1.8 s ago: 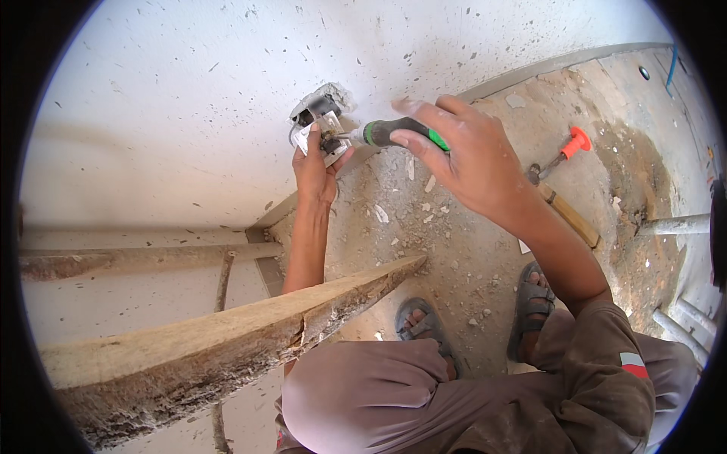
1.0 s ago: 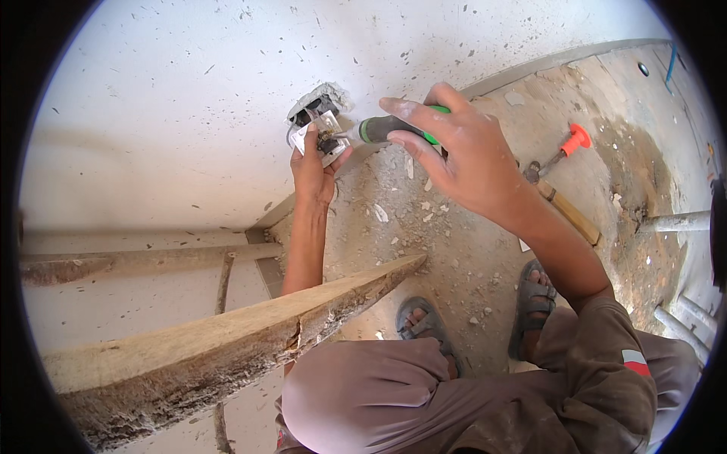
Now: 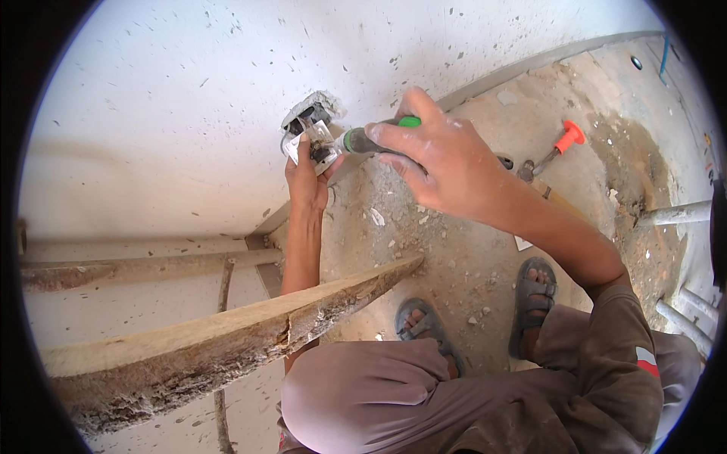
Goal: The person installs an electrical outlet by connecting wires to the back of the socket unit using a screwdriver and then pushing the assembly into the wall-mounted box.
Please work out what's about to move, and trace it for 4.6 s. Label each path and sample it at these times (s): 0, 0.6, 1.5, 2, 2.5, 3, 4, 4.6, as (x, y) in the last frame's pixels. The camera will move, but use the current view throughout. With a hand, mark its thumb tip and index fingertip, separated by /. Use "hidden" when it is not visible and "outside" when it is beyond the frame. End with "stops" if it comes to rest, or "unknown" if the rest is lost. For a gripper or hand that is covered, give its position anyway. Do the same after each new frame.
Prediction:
white electrical socket unit: (317, 145) (321, 147) (316, 152) (318, 150) (332, 138) stops
green and black screwdriver: (367, 140) (384, 133) (456, 240) (438, 214) stops
left hand: (305, 134)/(314, 129) (307, 136)/(320, 130) (276, 154)/(297, 136) (283, 152)/(294, 142) (302, 142)/(298, 132) (309, 142)/(307, 134) (310, 146)/(309, 132) (304, 147)/(285, 121)
right hand: (396, 159)/(381, 137) (420, 141)/(414, 117) (456, 220)/(453, 207) (390, 200)/(390, 165) (328, 166)/(348, 125) (329, 164)/(347, 122) (328, 160)/(347, 110) (325, 162)/(347, 110)

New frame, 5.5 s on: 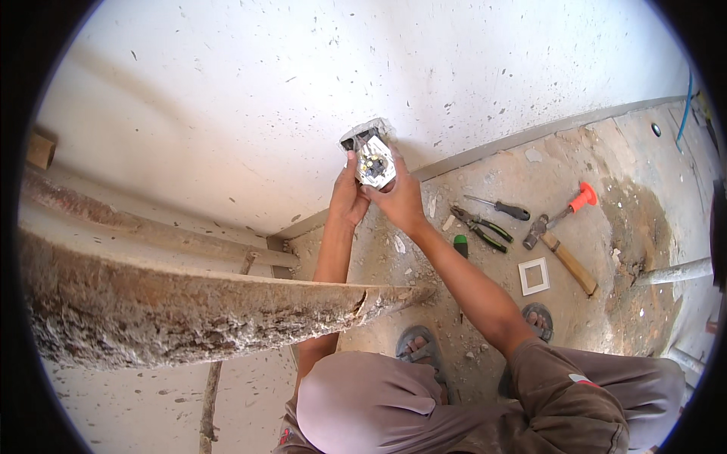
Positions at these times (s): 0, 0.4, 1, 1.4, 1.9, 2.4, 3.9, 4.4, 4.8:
white electrical socket unit: (375, 162) (376, 163) (377, 163) (369, 168) (378, 161) (382, 157) (391, 155) stops
green and black screwdriver: (461, 249) (461, 249) (461, 249) (461, 249) (467, 278) (493, 212) (343, 158) (356, 132) (353, 145)
left hand: (349, 152)/(368, 150) (349, 152)/(365, 150) (356, 149)/(388, 147) (346, 151)/(379, 145) (355, 148)/(383, 139) (363, 139)/(388, 134) stops
right hand: (367, 189)/(390, 144) (369, 187)/(389, 143) (365, 184)/(391, 143) (407, 211)/(411, 174) (474, 260)/(458, 256) (518, 212)/(509, 196) (379, 141)/(358, 116) (381, 114)/(369, 81) (381, 129)/(370, 99)

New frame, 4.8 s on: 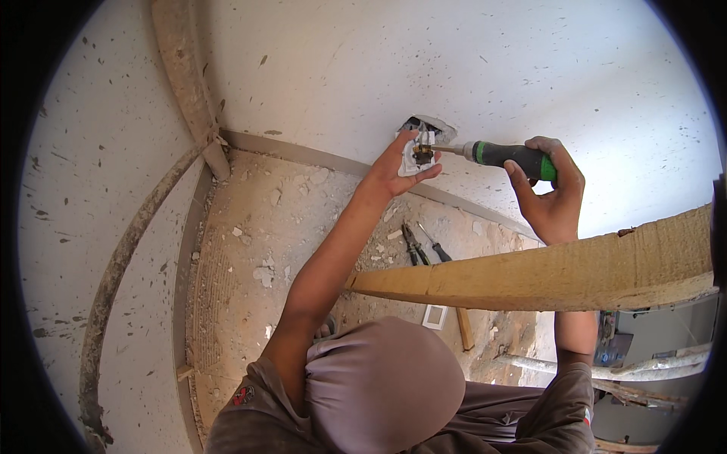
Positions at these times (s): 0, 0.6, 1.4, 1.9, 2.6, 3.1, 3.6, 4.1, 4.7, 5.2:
green and black screwdriver: (495, 155) (490, 156) (481, 164) (483, 166) (480, 163) (481, 165) (486, 163) (481, 166) (479, 166) (496, 173)
right hand: (511, 163)/(528, 145) (504, 166)/(521, 146) (509, 177)/(508, 145) (508, 178)/(507, 145) (502, 174)/(507, 137) (502, 179)/(504, 140) (504, 175)/(506, 150) (507, 189)/(496, 162) (503, 188)/(491, 162) (513, 194)/(511, 168)

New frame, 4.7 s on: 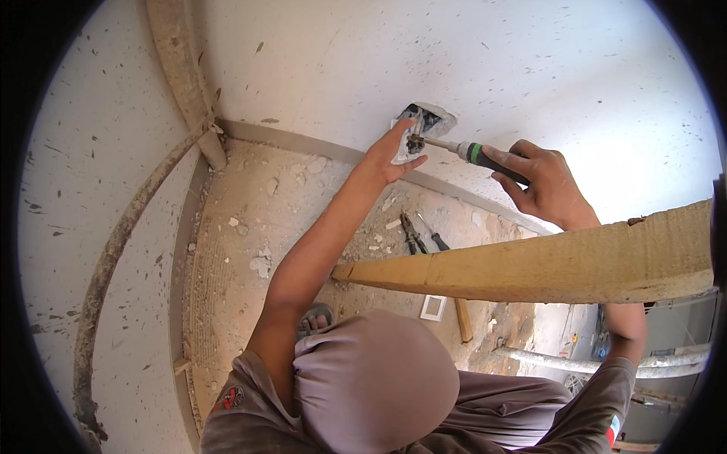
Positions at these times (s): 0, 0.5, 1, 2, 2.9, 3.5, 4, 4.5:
white electrical socket unit: (410, 143) (407, 149) (400, 148) (384, 146) (386, 142) (376, 137) (387, 145) (396, 138)
green and black screwdriver: (478, 154) (493, 161) (418, 288) (493, 280) stops
left hand: (413, 120)/(416, 125) (406, 119)/(416, 130) (380, 109)/(407, 125) (388, 116)/(385, 130) (384, 117)/(390, 133) (359, 120)/(366, 116) (364, 141)/(382, 128) (374, 139)/(387, 127)
right hand: (503, 178)/(491, 151) (513, 184)/(511, 158) (425, 291)/(415, 277) (417, 157)/(401, 115) (422, 163)/(411, 118) (412, 151)/(406, 111) (417, 152)/(398, 110) (418, 160)/(427, 142)

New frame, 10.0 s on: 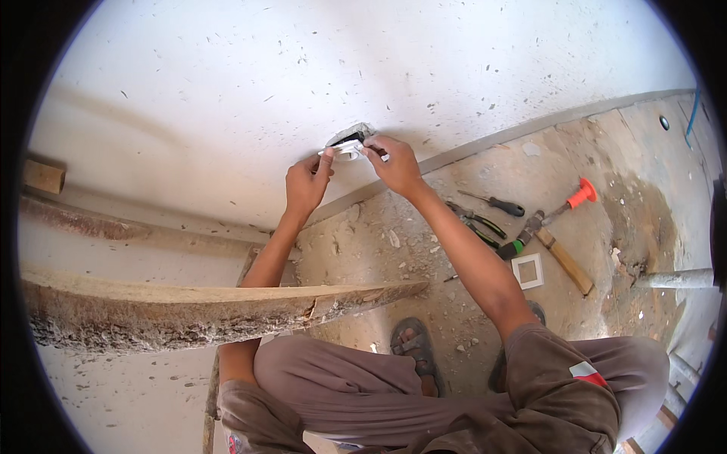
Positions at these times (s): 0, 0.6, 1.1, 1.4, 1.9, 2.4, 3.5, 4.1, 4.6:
left hand: (333, 152)/(331, 170) (327, 154)/(335, 164) (307, 149)/(326, 162) (307, 151)/(326, 163) (310, 148)/(331, 160) (321, 157)/(332, 160) (316, 161)/(329, 166) (326, 155)/(325, 160) (329, 145)/(329, 159)
right hand: (365, 149)/(367, 144) (372, 152)/(369, 146) (367, 138)/(399, 90) (358, 136)/(393, 90) (367, 144)/(394, 93) (364, 144)/(393, 94) (370, 140)/(395, 97) (369, 154)/(371, 148) (372, 155)/(374, 149)

